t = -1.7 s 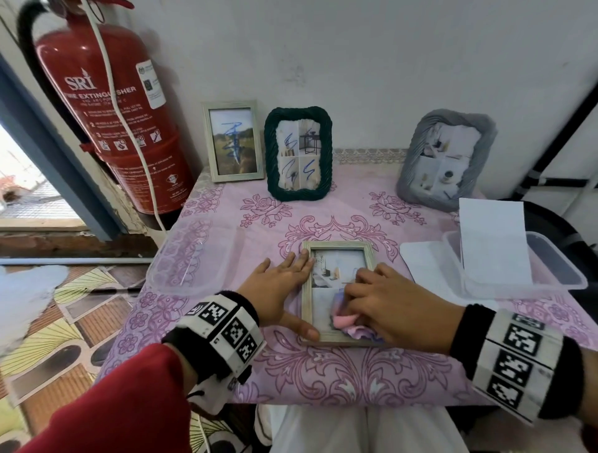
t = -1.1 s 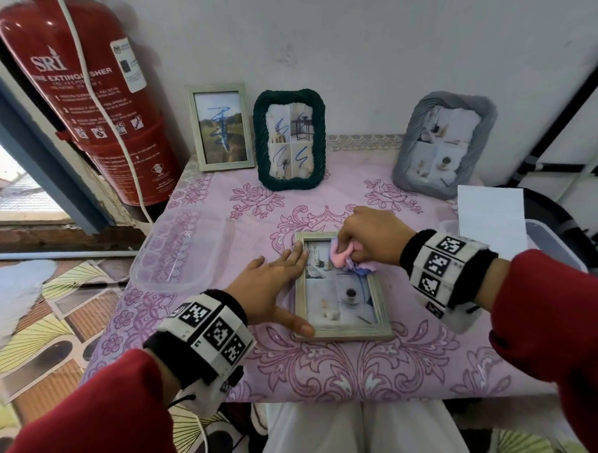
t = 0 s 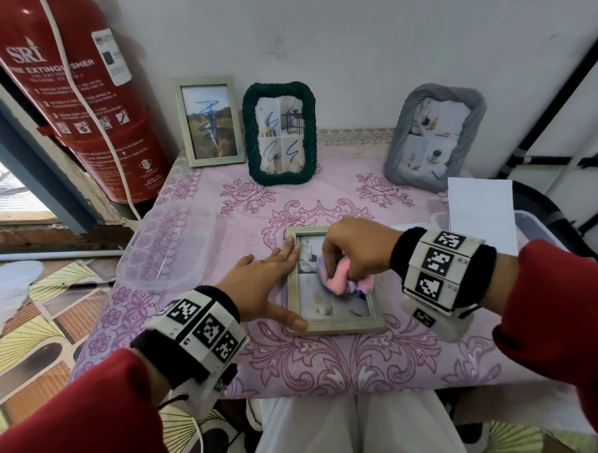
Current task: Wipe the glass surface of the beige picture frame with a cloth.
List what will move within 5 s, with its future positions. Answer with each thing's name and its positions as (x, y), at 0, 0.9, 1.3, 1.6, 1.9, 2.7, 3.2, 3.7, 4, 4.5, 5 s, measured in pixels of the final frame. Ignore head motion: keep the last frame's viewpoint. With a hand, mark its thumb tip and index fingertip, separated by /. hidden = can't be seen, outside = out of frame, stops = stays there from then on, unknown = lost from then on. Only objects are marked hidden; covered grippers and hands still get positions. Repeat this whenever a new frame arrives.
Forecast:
pink and blue cloth: (344, 278) (332, 291) (341, 289) (335, 273) (329, 250) (340, 293) (325, 247) (329, 302) (338, 290) (321, 256) (328, 275)
right hand: (355, 272)/(334, 276) (335, 298)/(323, 287) (350, 302)/(340, 291) (350, 270)/(340, 275) (346, 248)/(332, 250) (347, 303)/(342, 303) (334, 248)/(320, 239) (342, 298)/(318, 296) (345, 281)/(329, 279) (329, 249)/(317, 251) (330, 282)/(315, 253)

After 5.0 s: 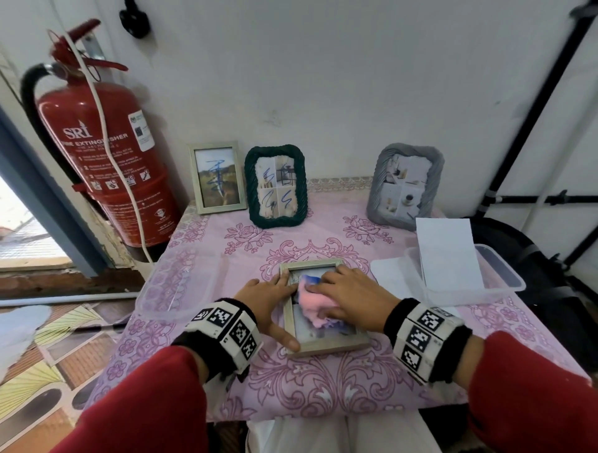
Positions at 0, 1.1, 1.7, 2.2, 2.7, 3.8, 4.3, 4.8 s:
pink and blue cloth: (318, 305) (323, 307) (323, 307) (332, 308) (288, 274) (191, 280) (192, 287) (182, 283)
left hand: (297, 347)/(301, 279) (296, 346)/(300, 282) (304, 284)/(299, 283) (334, 306)/(315, 286) (284, 272)/(288, 251) (184, 276)/(197, 256) (201, 284)/(205, 269) (239, 248)/(247, 236)
right hand: (319, 310)/(306, 285) (346, 280)/(337, 277) (349, 305)/(344, 282) (349, 306)/(343, 283) (345, 301)/(344, 284) (341, 302)/(343, 282) (341, 303)/(344, 284) (336, 288)/(344, 271)

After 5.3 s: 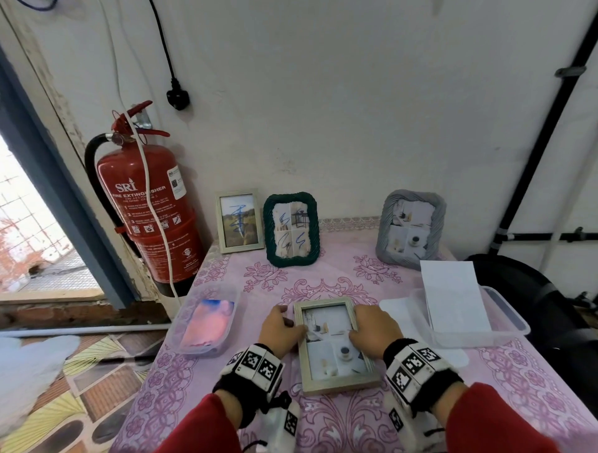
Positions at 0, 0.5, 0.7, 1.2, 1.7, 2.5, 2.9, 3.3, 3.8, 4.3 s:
beige picture frame with photo collage: (334, 344) (342, 312) (343, 295) (352, 263) (356, 182) (338, 191) (341, 202) (341, 205) stops
left hand: (305, 326)/(288, 310) (316, 297)/(311, 288) (318, 280)/(314, 269) (322, 249)/(321, 236) (323, 165)/(319, 146) (328, 165)/(322, 166) (331, 174)/(325, 179) (330, 177)/(323, 182) (332, 178)/(325, 182) (313, 163)/(310, 158)
right hand: (353, 329)/(360, 329) (363, 297)/(365, 271) (364, 283)/(369, 254) (376, 241)/(380, 227) (379, 170)/(383, 161) (353, 184)/(356, 178) (356, 195)/(358, 189) (355, 198)/(357, 192) (358, 201)/(360, 198) (348, 172)/(348, 158)

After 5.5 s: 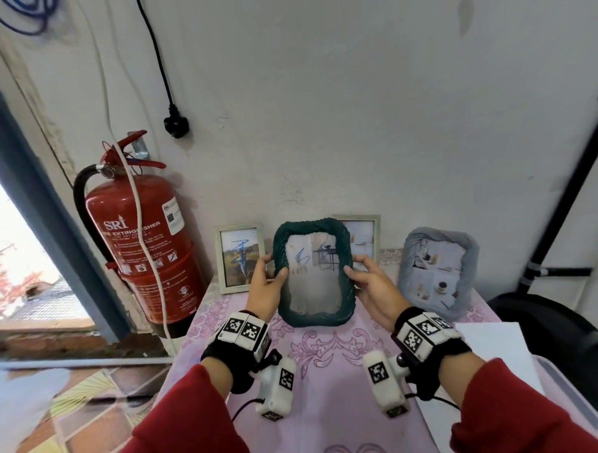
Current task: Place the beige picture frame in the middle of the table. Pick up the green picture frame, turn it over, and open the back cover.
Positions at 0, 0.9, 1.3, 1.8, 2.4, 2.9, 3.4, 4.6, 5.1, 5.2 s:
green picture frame: (314, 273) (352, 371) (354, 383) (348, 375) (346, 411) (347, 418) (347, 417) (349, 423) stops
brown frame back cover: hidden hidden hidden (348, 378) (345, 409) (346, 418) (346, 417) (349, 422) stops
left hand: (283, 271)/(276, 257) (327, 370)/(315, 334) (392, 413)/(364, 364) (307, 372)/(309, 350) (310, 429)/(304, 395) outside/(300, 400) outside/(299, 398) (314, 366)/(305, 368) stops
right hand: (344, 270)/(344, 262) (387, 362)/(384, 346) (399, 362)/(370, 369) (385, 387)/(398, 352) (388, 427)/(386, 401) outside/(388, 397) outside/(389, 398) (364, 362)/(370, 360) (362, 368)/(372, 365) (363, 369)/(373, 365)

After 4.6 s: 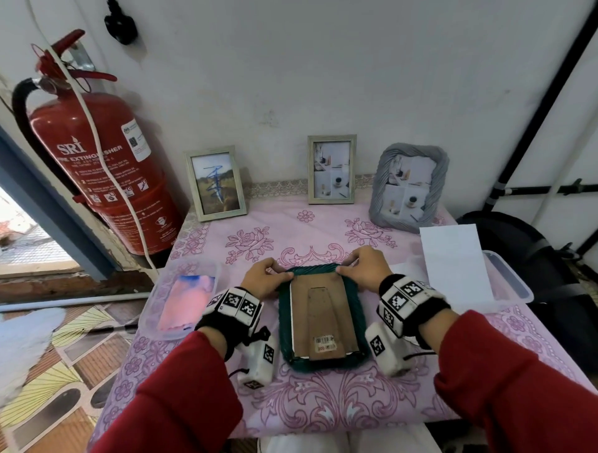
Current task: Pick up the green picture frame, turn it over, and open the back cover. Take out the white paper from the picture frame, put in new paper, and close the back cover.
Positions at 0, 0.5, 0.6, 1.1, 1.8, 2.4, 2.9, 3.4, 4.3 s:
brown frame back cover: (323, 316) (324, 308) (323, 309) (323, 309) (328, 336) (334, 373) (327, 374) (316, 350) (230, 375)
left hand: (292, 275)/(283, 276) (294, 275)/(281, 276) (293, 276)/(282, 277) (285, 278)/(281, 277) (298, 296)/(292, 292) (323, 318)/(303, 322) (299, 314)/(286, 305) (279, 314)/(277, 309) (219, 332)/(217, 321)
right hand: (337, 268)/(343, 266) (335, 274)/(344, 270) (336, 274)/(345, 270) (342, 275)/(344, 269) (351, 309)/(347, 277) (348, 313)/(346, 289) (345, 315)/(344, 294) (339, 314)/(344, 295) (337, 319)/(345, 288)

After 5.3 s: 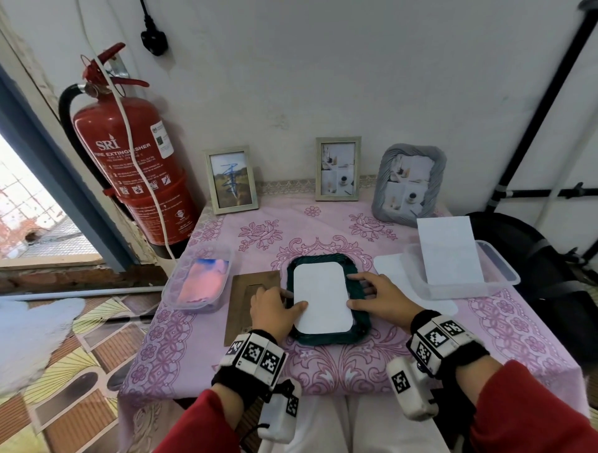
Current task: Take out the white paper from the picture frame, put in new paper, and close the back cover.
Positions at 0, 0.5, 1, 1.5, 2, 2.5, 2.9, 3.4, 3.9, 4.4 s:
white paper with rounded corners: (321, 297) (313, 295) (320, 293) (279, 273) (260, 267) (278, 269) (325, 261) (382, 271) (415, 287) (419, 294)
left hand: (304, 298)/(290, 295) (288, 290)/(282, 290) (296, 290)/(290, 290) (255, 272)/(248, 270) (236, 268)/(230, 268) (254, 270)/(249, 268) (302, 263)/(294, 260) (358, 272)/(350, 268) (394, 290)/(386, 283) (402, 255)/(403, 253)
right hand: (348, 303)/(348, 278) (348, 301)/(348, 278) (352, 285)/(350, 295) (356, 286)/(361, 295) (355, 290)/(354, 286) (353, 291)/(353, 283) (392, 263)/(391, 245) (456, 290)/(444, 285) (458, 293)/(447, 291) (475, 265)/(458, 257)

